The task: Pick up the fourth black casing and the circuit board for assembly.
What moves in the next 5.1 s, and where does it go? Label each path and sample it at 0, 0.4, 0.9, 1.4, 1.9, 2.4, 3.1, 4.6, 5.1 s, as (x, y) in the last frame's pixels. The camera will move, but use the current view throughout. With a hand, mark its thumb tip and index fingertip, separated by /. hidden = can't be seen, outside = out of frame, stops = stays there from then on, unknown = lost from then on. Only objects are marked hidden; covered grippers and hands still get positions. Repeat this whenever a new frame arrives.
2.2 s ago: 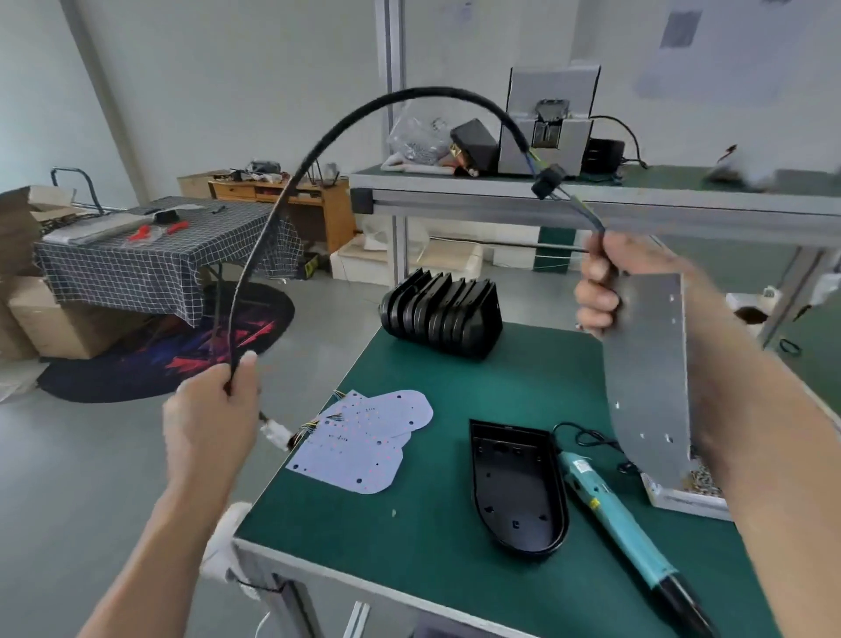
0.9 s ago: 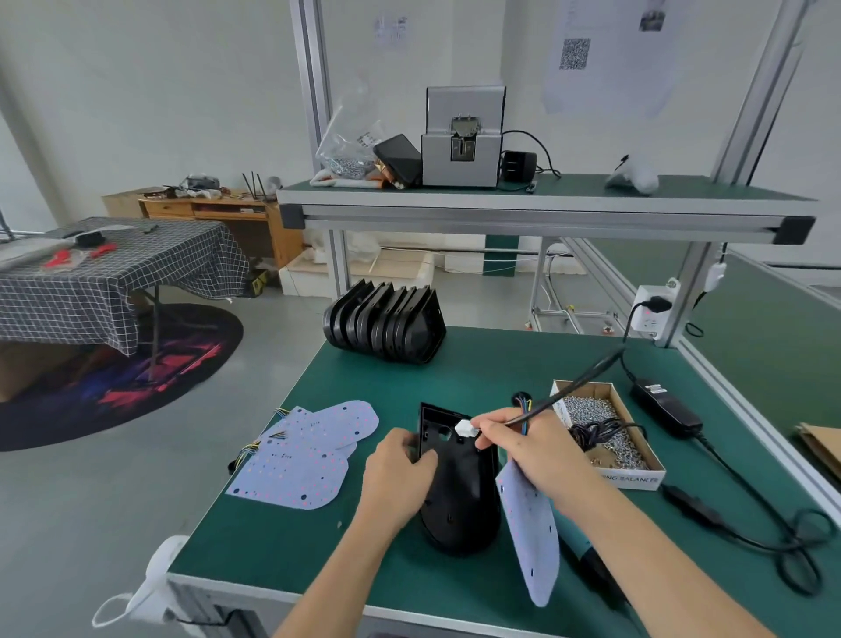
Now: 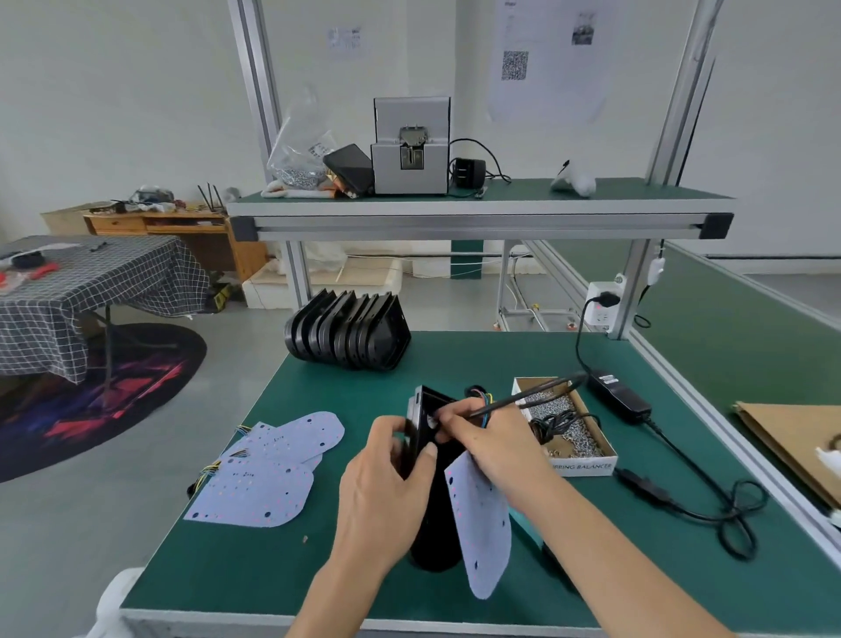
black plastic casing: (434, 480) (424, 475) (406, 445) (467, 368) (485, 309) (433, 354) (414, 423) (393, 452) (413, 454)
white LED circuit board with black cable: (478, 522) (469, 525) (510, 533) (520, 534) (531, 432) (484, 488) (469, 509) (471, 497) (460, 497)
left hand: (428, 443)/(414, 440) (426, 478)/(427, 416) (386, 429)/(385, 419) (363, 448)/(354, 482) (392, 479)/(354, 507) (364, 309)/(422, 303) (373, 353)/(427, 361) (376, 368)/(396, 394) (371, 378)/(395, 385)
right hand: (444, 415)/(436, 423) (430, 415)/(425, 419) (463, 415)/(463, 417) (495, 382)/(490, 403) (518, 306)/(529, 337) (469, 350)/(490, 391) (463, 383)/(460, 366) (412, 390)/(406, 378) (404, 387)/(404, 380)

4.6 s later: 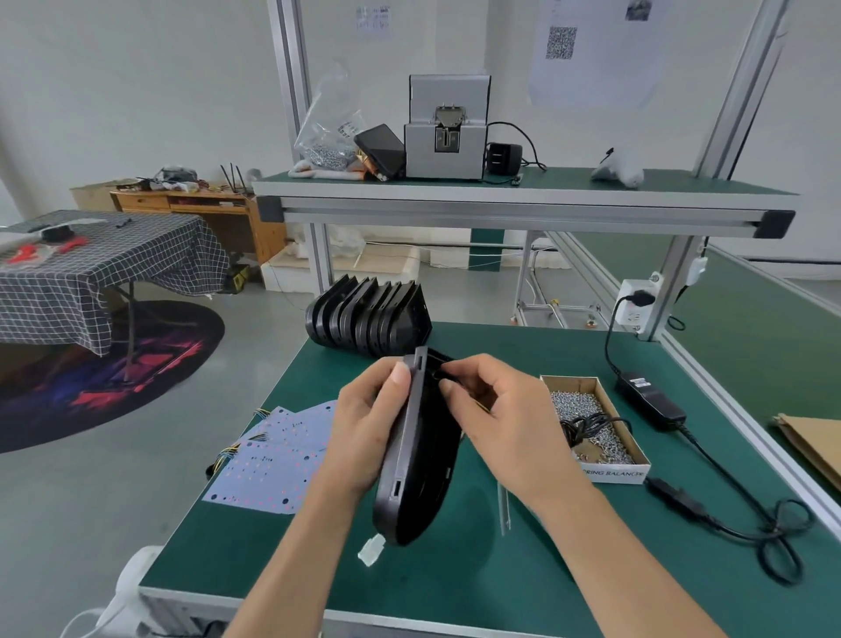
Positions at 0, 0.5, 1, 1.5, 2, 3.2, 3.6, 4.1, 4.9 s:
black plastic casing: (418, 447) (440, 451) (445, 455) (452, 460) (450, 455) (451, 471) (439, 473) (447, 452) (431, 467)
white LED circuit board with black cable: (503, 502) (494, 503) (501, 512) (501, 511) (511, 503) (507, 500) (509, 528) (523, 510) (524, 527)
left hand: (408, 361)/(426, 389) (403, 371)/(425, 379) (419, 395)/(421, 382) (428, 398)/(431, 385) (418, 388)/(426, 381) (424, 408)/(421, 393) (397, 367)/(424, 405) (429, 398)/(443, 397) (419, 403)/(455, 412)
right hand: (444, 385)/(438, 372) (437, 382)/(438, 375) (428, 381)/(430, 384) (433, 393)/(452, 404) (440, 388)/(433, 376) (481, 396)/(475, 376) (483, 386)/(473, 385) (507, 382)/(496, 386) (475, 432)/(474, 366)

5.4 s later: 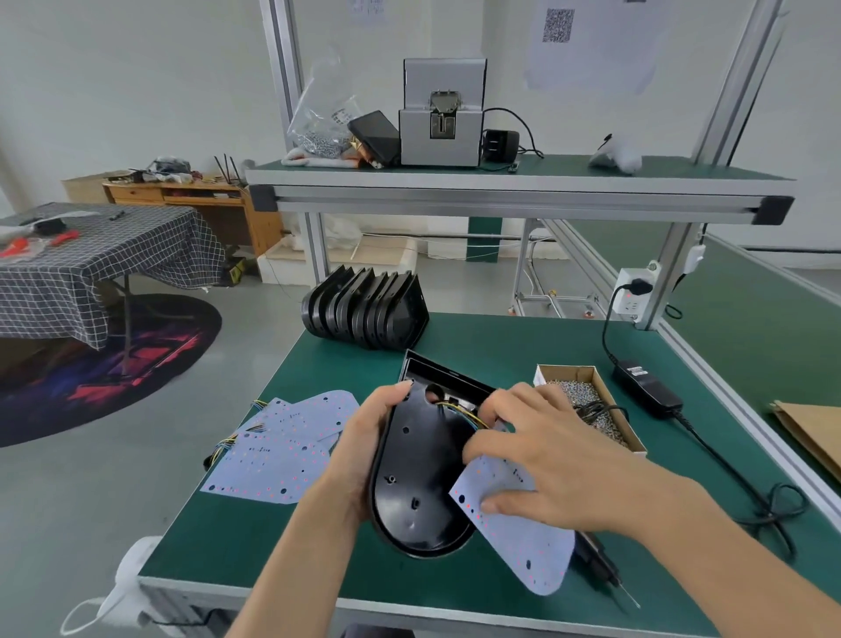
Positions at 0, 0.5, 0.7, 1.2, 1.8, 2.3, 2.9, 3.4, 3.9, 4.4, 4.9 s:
black plastic casing: (424, 455) (449, 458) (469, 461) (468, 469) (485, 497) (493, 509) (504, 510) (498, 515) (493, 511) (502, 513) (494, 511)
white LED circuit board with black cable: (518, 510) (481, 462) (471, 452) (468, 468) (488, 496) (493, 508) (503, 509) (497, 514) (490, 508) (499, 510) (490, 509)
left hand: (415, 390)/(456, 409) (443, 394)/(473, 406) (434, 393)/(475, 400) (434, 410)/(468, 418) (454, 420)/(477, 421) (447, 436)/(455, 430) (414, 392)/(461, 414) (472, 425)/(466, 424) (471, 426)/(463, 427) (468, 433)/(464, 425) (457, 429)/(464, 419)
right hand: (476, 506)/(466, 460) (469, 392)/(488, 396) (463, 381)/(479, 387) (461, 412)/(491, 344) (498, 410)/(508, 367) (503, 420)/(506, 399) (510, 416)/(520, 401) (499, 421)/(509, 403) (492, 424)/(500, 413) (504, 416)/(509, 409) (498, 417)/(505, 409)

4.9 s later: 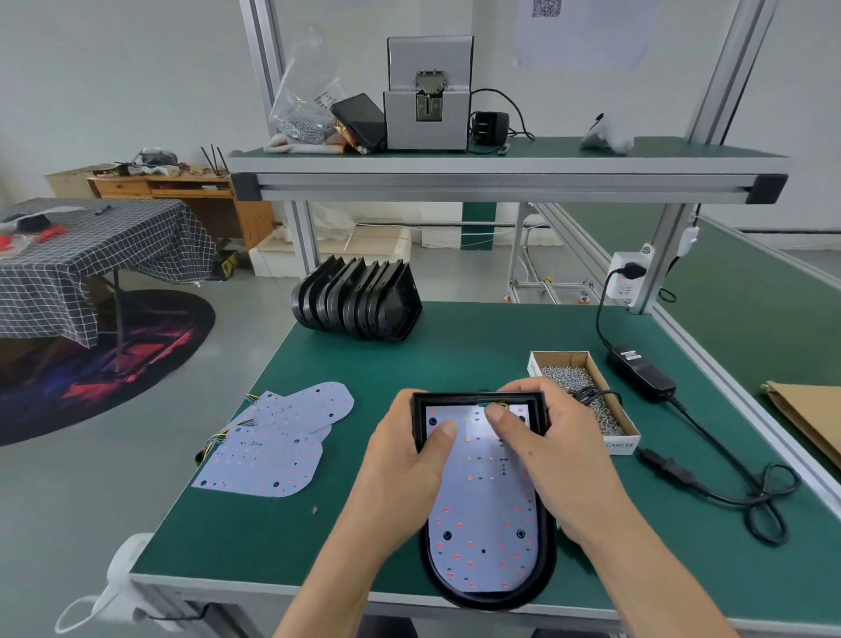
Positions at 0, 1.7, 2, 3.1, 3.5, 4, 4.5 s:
black plastic casing: (485, 500) (510, 498) (485, 429) (508, 522) (526, 525) (506, 517) (538, 515)
left hand: (447, 418)/(454, 407) (458, 350)/(455, 394) (465, 349)/(460, 388) (498, 384)/(475, 428) (517, 384)/(484, 425) (520, 383)/(482, 421) (518, 385)/(491, 428)
right hand: (489, 405)/(495, 397) (511, 447)/(475, 422) (556, 406)/(531, 368) (511, 443)/(488, 436) (528, 459)/(504, 453) (519, 465)/(492, 453) (512, 477)/(492, 473)

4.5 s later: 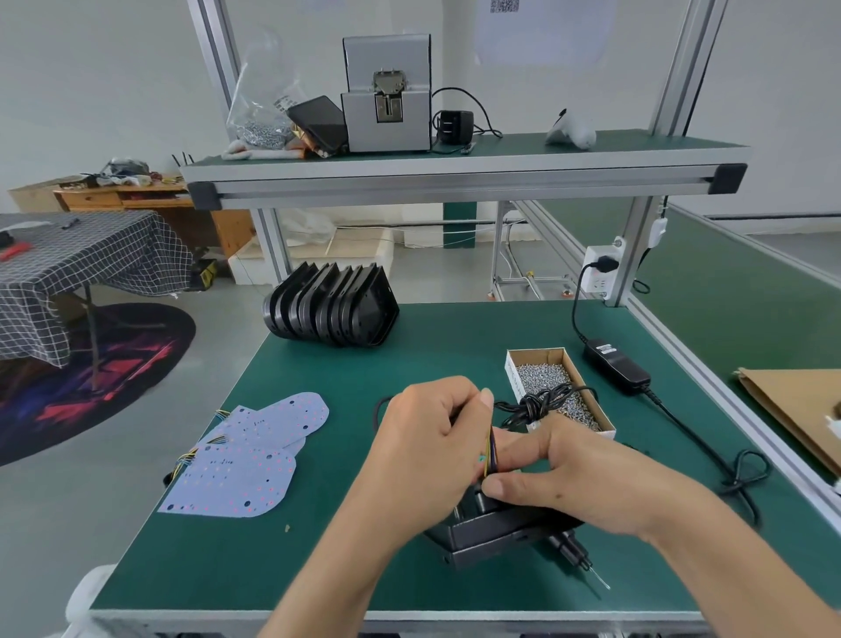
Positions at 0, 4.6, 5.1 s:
left hand: (481, 391)/(456, 437) (443, 429)/(450, 426) (446, 437)/(447, 437)

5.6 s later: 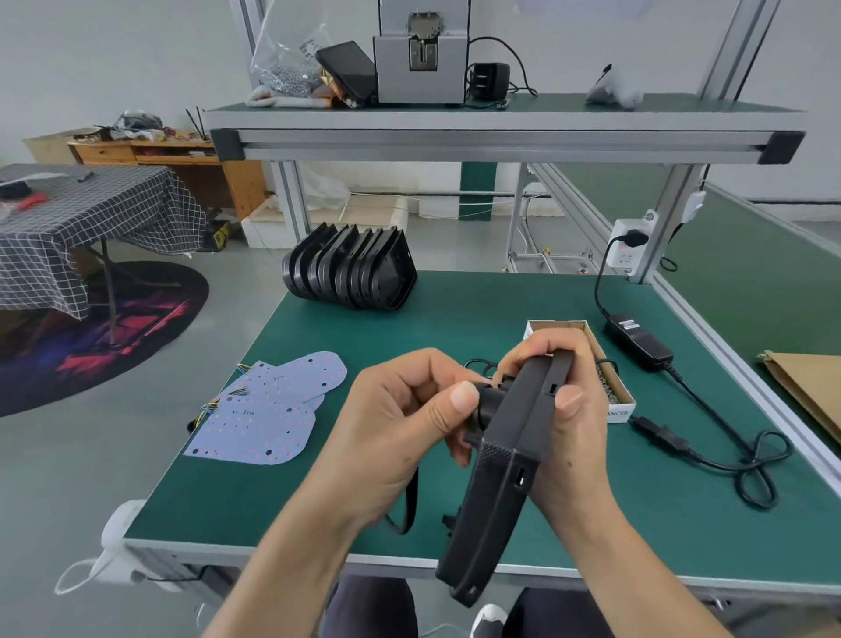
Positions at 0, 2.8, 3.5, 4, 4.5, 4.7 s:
black plastic casing: (505, 474) hidden (491, 433) (500, 449) (486, 446) (488, 446)
left hand: (483, 384)/(484, 395) (479, 396)/(491, 366) (470, 413)/(485, 370) (496, 416)/(471, 456) (489, 412)/(504, 453) (493, 411)/(508, 453)

